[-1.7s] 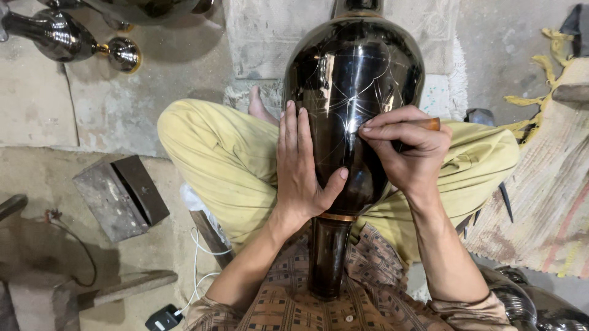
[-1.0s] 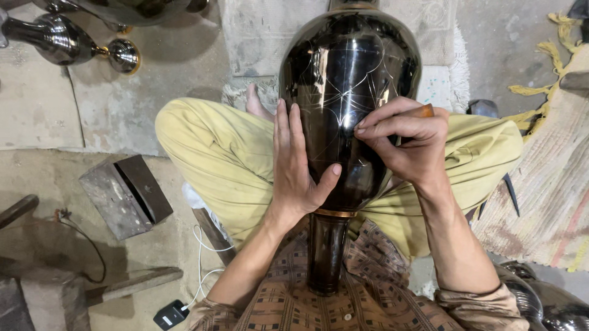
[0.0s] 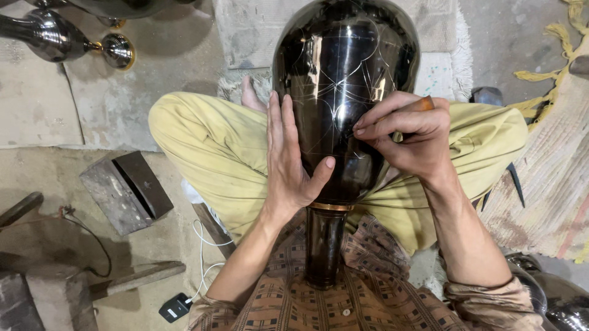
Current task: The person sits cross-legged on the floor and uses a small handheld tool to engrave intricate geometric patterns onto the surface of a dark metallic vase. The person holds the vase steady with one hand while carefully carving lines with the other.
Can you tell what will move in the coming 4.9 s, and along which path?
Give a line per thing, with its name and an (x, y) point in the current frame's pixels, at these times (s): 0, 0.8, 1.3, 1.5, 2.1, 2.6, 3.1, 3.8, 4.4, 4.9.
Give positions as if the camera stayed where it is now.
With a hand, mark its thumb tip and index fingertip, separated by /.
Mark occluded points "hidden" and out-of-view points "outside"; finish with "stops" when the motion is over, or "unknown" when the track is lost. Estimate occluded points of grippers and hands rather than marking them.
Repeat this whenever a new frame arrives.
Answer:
large dark engraved vase: (343, 103) (346, 106) (346, 105) (346, 104) (346, 105) (346, 105) (342, 110) (339, 115) (335, 122) (342, 121)
orange-handled engraving tool: (407, 111) (408, 117) (410, 119) (412, 121) (413, 124) (415, 129) (455, 181) (461, 231) hidden hidden
dark-handled engraving tool: hidden hidden hidden hidden hidden hidden hidden hidden (489, 214) (531, 179)
left hand: (333, 157)/(281, 98) (334, 158)/(283, 98) (336, 158)/(283, 96) (334, 156)/(283, 96) (335, 158)/(283, 98) (334, 158)/(283, 99) (326, 164)/(281, 104) (319, 167)/(277, 107) (322, 169)/(279, 110) (330, 167)/(284, 104)
right hand: (367, 131)/(362, 132) (372, 136)/(367, 141) (369, 137)/(367, 140) (374, 139)/(370, 142) (376, 148)/(375, 149) (376, 153)/(377, 155) (436, 171)/(441, 159) (448, 239)/(455, 225) (479, 211)/(493, 214) (509, 192)/outside

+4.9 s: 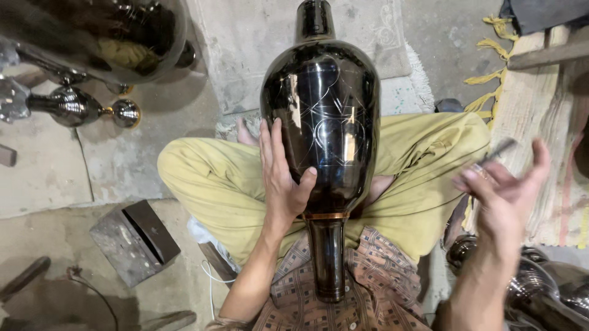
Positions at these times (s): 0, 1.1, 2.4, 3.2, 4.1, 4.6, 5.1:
large dark engraved vase: (321, 127) (326, 115) (327, 116) (319, 122) (320, 125) (326, 115) (325, 114)
orange-handled engraving tool: hidden hidden hidden hidden (420, 154) (384, 95) (382, 93)
dark-handled engraving tool: (491, 156) (391, 79) (516, 162) (480, 194) stops
right hand: (477, 170)/(535, 142) (361, 107)/(361, 99) (481, 168)/(487, 159) (422, 225)/(430, 219) (422, 146)/(430, 123) (362, 112)/(365, 83) (359, 113)/(359, 81)

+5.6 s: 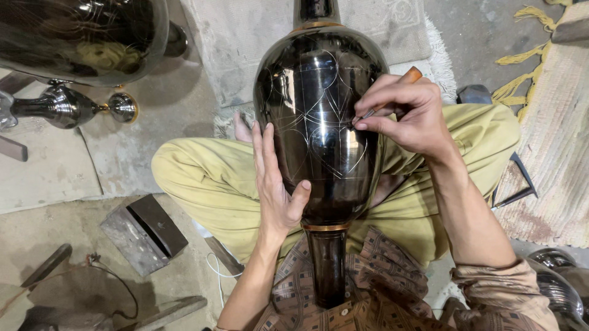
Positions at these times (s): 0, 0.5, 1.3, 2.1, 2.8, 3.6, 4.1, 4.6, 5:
orange-handled engraving tool: (390, 94) (396, 93) (403, 102) (414, 118) (420, 134) (421, 149) (420, 156) (417, 162) (416, 170)
right hand: (360, 120)/(359, 109) (363, 120)/(369, 125) (371, 119)/(375, 129) (375, 128)/(386, 134) (379, 134)/(390, 139) (381, 141)/(391, 147) (381, 143)/(389, 151) (379, 147)/(388, 157) (378, 154)/(386, 163)

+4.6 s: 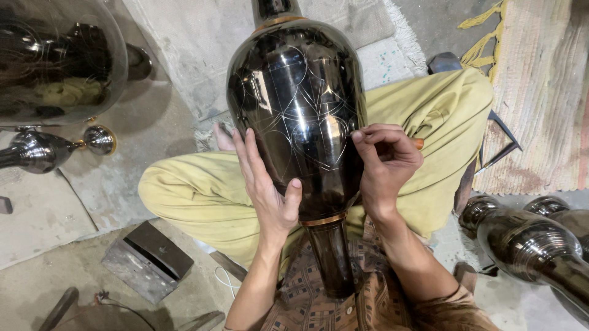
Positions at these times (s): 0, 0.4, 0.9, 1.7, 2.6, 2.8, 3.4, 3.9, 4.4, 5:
orange-handled engraving tool: (396, 142) (396, 149) (395, 155) (392, 163) (390, 169) (392, 167) (390, 171) (388, 174) (387, 177) (383, 180)
right hand: (357, 134)/(366, 141) (356, 141)/(366, 148) (356, 143)/(364, 153) (354, 149)/(360, 159) (348, 157)/(355, 166) (352, 154)/(359, 164) (349, 158)/(356, 169) (346, 161)/(352, 172) (345, 163)/(350, 174) (342, 170)/(347, 180)

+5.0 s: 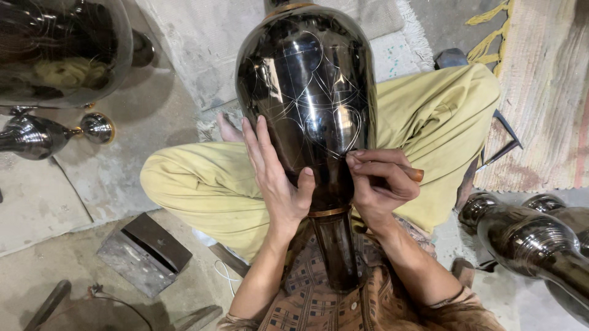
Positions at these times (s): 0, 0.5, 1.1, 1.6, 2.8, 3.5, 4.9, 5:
orange-handled engraving tool: (394, 168) (421, 78) (393, 87) (380, 103) (378, 117) (375, 116) (375, 101) (376, 100)
left hand: (312, 164)/(257, 117) (255, 131)/(233, 103) (252, 140)/(224, 115) (279, 153)/(245, 119) (279, 155)/(244, 119) (275, 157)/(242, 119) (279, 154)/(242, 117) (280, 154)/(243, 116)
right hand: (352, 158)/(357, 168) (402, 80)/(396, 74) (366, 92)/(377, 69) (342, 110)/(349, 87) (334, 113)/(338, 111) (331, 114)/(332, 115) (334, 119)/(334, 121) (333, 123)/(335, 125)

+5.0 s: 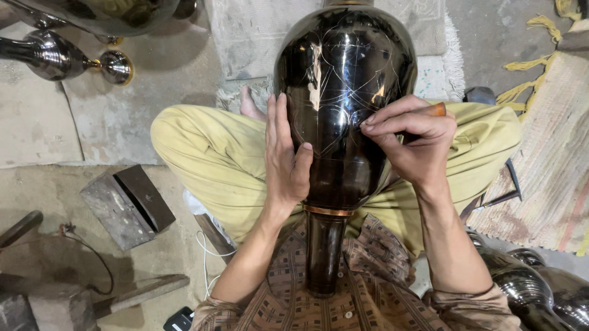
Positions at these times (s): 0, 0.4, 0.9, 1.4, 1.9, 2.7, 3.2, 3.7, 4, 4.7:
large dark engraved vase: (343, 109) (345, 108) (352, 112) stops
orange-handled engraving tool: (416, 114) (417, 112) (420, 116) (424, 118) (425, 122) (426, 127) (426, 129) (428, 128) (429, 130) (439, 137)
right hand: (366, 126)/(369, 127) (369, 124)/(371, 129) (372, 130)/(374, 135) (377, 127)/(378, 134) (384, 137)/(383, 144) (391, 143)/(387, 149) (391, 145)/(389, 152) (393, 144)/(391, 152) (391, 145)/(391, 151) (397, 151)/(402, 158)

